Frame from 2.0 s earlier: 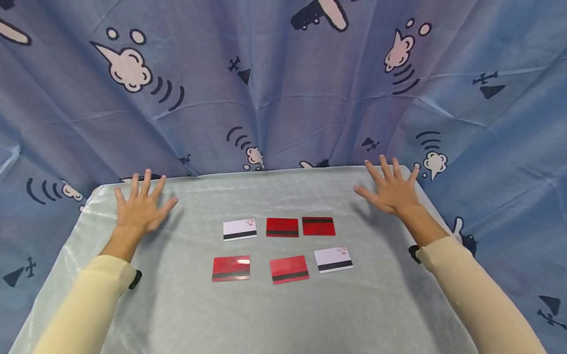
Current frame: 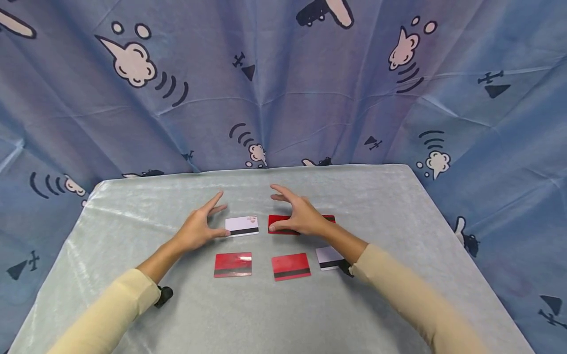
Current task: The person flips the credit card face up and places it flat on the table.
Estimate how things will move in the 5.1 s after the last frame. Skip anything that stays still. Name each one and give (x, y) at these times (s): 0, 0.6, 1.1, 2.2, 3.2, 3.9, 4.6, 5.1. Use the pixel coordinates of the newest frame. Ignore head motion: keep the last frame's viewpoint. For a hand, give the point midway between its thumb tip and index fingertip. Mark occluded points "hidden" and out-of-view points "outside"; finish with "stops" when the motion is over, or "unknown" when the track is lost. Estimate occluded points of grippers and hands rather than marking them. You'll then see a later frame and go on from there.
left hand: (237, 212) (236, 216) (237, 217) (237, 216) (239, 213) (245, 205) stops
right hand: (280, 207) (271, 214) (266, 215) (262, 219) (262, 220) (263, 219) (263, 220) (258, 217)

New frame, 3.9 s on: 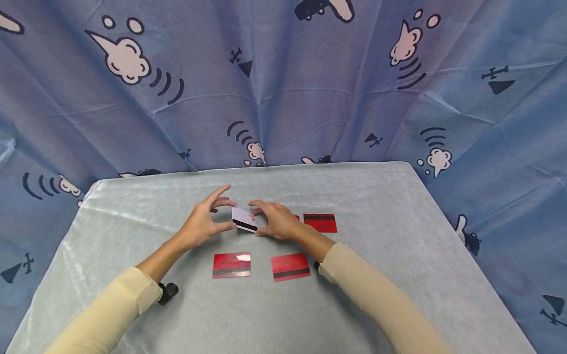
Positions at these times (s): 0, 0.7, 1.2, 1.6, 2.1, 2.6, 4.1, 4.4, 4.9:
white credit card: (245, 220) (245, 220) (245, 219) (245, 219) (246, 218) (246, 217) (234, 209) stops
left hand: (244, 204) (245, 204) (245, 204) (244, 205) (245, 206) (244, 203) (254, 217) stops
right hand: (262, 219) (262, 219) (257, 217) (252, 216) (252, 215) (251, 214) (242, 210) stops

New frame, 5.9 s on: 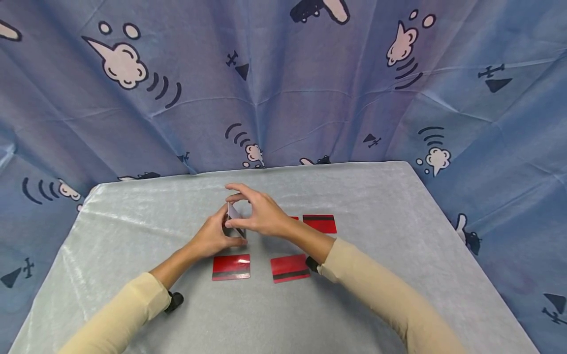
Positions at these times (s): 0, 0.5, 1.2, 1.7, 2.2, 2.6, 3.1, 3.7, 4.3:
left hand: (254, 228) (247, 218) (238, 216) (235, 214) (234, 214) (236, 217) (237, 221) stops
right hand: (235, 206) (242, 205) (252, 207) (259, 210) (261, 212) (261, 217) (260, 222) (260, 223) (270, 224)

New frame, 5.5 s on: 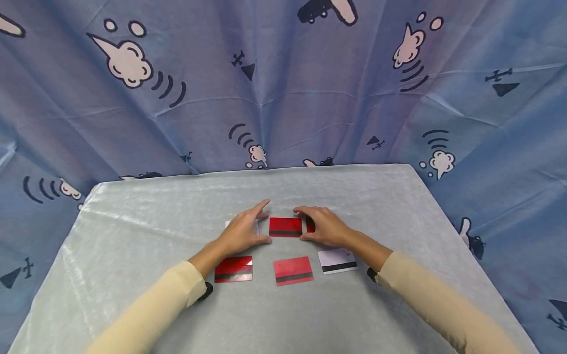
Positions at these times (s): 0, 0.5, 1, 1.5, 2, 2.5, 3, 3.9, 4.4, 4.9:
left hand: (281, 219) (282, 219) (283, 218) (283, 218) (284, 217) (289, 211) (295, 208) stops

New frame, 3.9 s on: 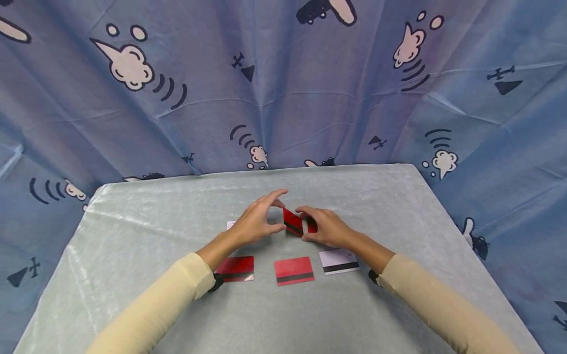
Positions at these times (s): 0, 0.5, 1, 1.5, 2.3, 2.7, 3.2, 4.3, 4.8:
red VIP credit card: (293, 222) (292, 221) (293, 221) (292, 220) (291, 206) (282, 205) (283, 206) (283, 211) (284, 213)
right hand: (308, 224) (302, 219) (299, 217) (299, 215) (298, 203) (290, 203) (290, 205) (285, 198) (288, 199)

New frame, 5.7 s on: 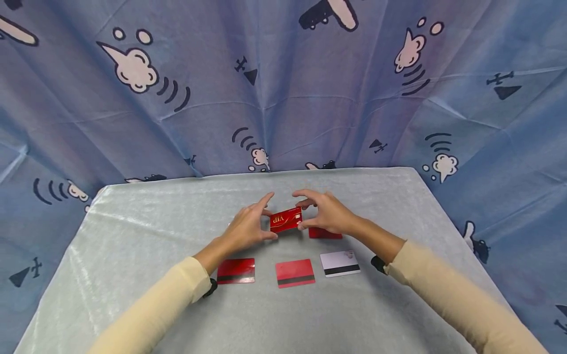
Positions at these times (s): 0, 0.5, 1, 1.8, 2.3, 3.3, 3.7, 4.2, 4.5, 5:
red VIP credit card: (286, 219) (285, 221) (287, 224) (286, 231) stops
left hand: (287, 214) (284, 212) (286, 215) (286, 223) (286, 223) (311, 217) (318, 218) (322, 219) stops
right hand: (304, 211) (305, 215) (306, 219) (305, 227) (306, 226) (344, 224) stops

